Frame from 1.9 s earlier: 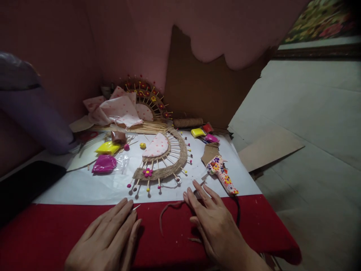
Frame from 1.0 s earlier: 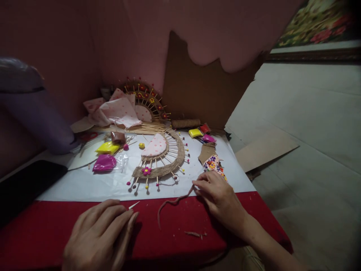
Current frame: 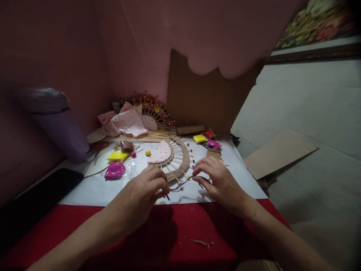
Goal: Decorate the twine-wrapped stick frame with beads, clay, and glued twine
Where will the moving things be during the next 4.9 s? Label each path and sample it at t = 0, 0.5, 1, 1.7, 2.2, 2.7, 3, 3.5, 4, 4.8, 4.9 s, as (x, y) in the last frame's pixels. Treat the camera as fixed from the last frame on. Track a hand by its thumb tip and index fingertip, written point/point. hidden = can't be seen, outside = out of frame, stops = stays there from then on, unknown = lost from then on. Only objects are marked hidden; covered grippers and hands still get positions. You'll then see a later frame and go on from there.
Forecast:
short piece of brown twine: (177, 187) (172, 169) (174, 168) (175, 170) (176, 171) (176, 172) (176, 172) (175, 172) (176, 170) stops
left hand: (162, 188)/(166, 197) (161, 171)/(164, 176) (161, 172)/(165, 177) (160, 173)/(165, 178) (160, 174)/(164, 179) (159, 175)/(163, 180) (160, 176)/(163, 181) (160, 176)/(166, 176) (160, 170)/(164, 173) (166, 171)/(164, 177) (165, 169)/(163, 175)
right hand: (195, 176)/(195, 177) (183, 163)/(184, 163) (186, 158)/(186, 160) (188, 165)/(189, 166) (190, 167)/(191, 167) (190, 164)/(191, 165) (190, 163)/(190, 165) (190, 162)/(190, 163) (192, 158)/(192, 159) stops

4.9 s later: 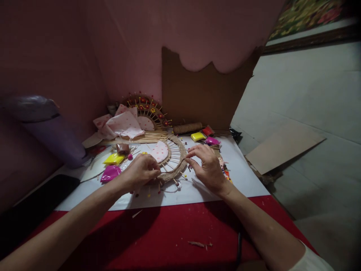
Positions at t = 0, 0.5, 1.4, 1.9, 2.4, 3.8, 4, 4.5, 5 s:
left hand: (160, 171)/(158, 176) (160, 168)/(160, 172) (161, 169)/(161, 172) (161, 169)/(160, 175) (158, 173)/(160, 174) (162, 175)/(166, 178) (163, 176)/(169, 178) (165, 180)/(167, 182) (166, 182)/(173, 177)

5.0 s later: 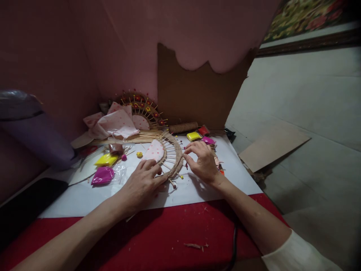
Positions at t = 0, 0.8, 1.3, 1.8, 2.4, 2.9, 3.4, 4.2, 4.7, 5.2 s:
short piece of brown twine: (175, 169) (175, 163) (175, 164) (177, 162) (179, 162) (180, 164) (179, 165) (178, 165) (180, 164) (180, 162)
left hand: (162, 184)/(169, 178) (168, 185)/(171, 178) (172, 187)/(170, 179) (172, 172)/(171, 176) (171, 168)/(176, 171) (174, 169)/(174, 175) (172, 171)/(176, 171) (173, 168)/(178, 171) (171, 166)/(177, 170) (173, 163)/(176, 167)
right hand: (185, 154)/(186, 157) (177, 152)/(178, 153) (180, 153)/(181, 155) (183, 156)/(184, 157) (184, 158)/(185, 159) (185, 159)/(185, 161) (182, 159)/(182, 161) (180, 157)/(175, 156) (184, 158)/(182, 159) (182, 157)/(181, 159)

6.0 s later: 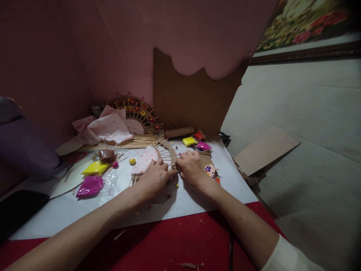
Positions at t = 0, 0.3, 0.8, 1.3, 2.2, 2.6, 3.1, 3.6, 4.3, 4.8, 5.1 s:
short piece of brown twine: (176, 170) (176, 169) (176, 169) (176, 168) (174, 165) (175, 165) (177, 164) (175, 162) (174, 161) (176, 162) (174, 159)
left hand: (167, 185)/(175, 176) (167, 187)/(174, 178) (166, 189)/(175, 175) (168, 185)/(176, 175) (167, 167)/(172, 168) (169, 166)/(173, 168) (167, 167)/(173, 167) (166, 166)/(171, 166) (170, 163)/(171, 165) (173, 163)/(176, 163) (171, 165)/(171, 167)
right hand: (179, 166)/(178, 167) (179, 163)/(176, 163) (177, 165)/(177, 167) (179, 162)/(177, 163) (177, 162)/(176, 165) (181, 162)/(176, 162) (184, 162)/(182, 163) (182, 157)/(178, 158) (178, 158)/(176, 156) stops

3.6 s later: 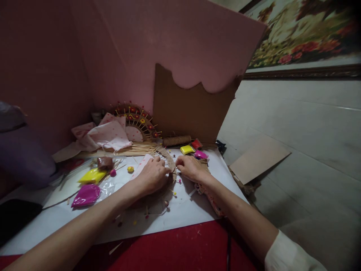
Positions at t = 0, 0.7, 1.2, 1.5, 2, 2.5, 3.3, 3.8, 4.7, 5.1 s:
short piece of brown twine: (174, 170) (173, 169) (175, 171) (173, 168) (173, 167) (173, 166) (173, 164) stops
left hand: (165, 174)/(169, 174) (169, 172)/(170, 174) (171, 171)/(175, 172) (169, 173)/(170, 176) (168, 170)/(173, 173) (167, 170)/(171, 170) (167, 167)/(171, 168) stops
right hand: (180, 166)/(176, 166) (177, 166)/(174, 165) (176, 165)/(173, 166) (176, 163)/(173, 165) (178, 166)/(175, 165) (177, 163)/(174, 163) (175, 159)/(172, 161) stops

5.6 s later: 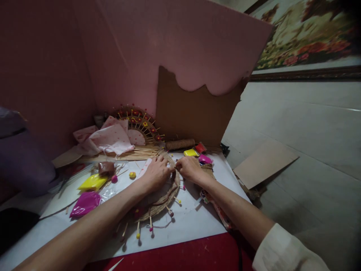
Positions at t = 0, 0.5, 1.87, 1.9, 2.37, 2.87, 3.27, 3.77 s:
floral hot glue gun: (209, 199) (209, 199) (219, 190) (221, 190) (221, 185) (245, 177) (237, 162) (204, 155)
small brown cardboard scrap: (208, 172) (208, 172) (208, 172) (210, 175) (210, 172) (208, 182) stops
left hand: (170, 171)/(173, 171) (170, 172)/(174, 172) (172, 163)/(176, 164) (173, 163)/(176, 165) (177, 165)/(182, 163) (199, 173)/(197, 176) (184, 168)/(186, 169) (170, 167)/(176, 167)
right hand: (181, 168)/(178, 169) (181, 171)/(178, 171) (225, 201)/(222, 186) (227, 202)/(223, 185) (227, 195)/(219, 182) (237, 183)/(238, 188) (231, 168)/(228, 174) (199, 162)/(201, 165)

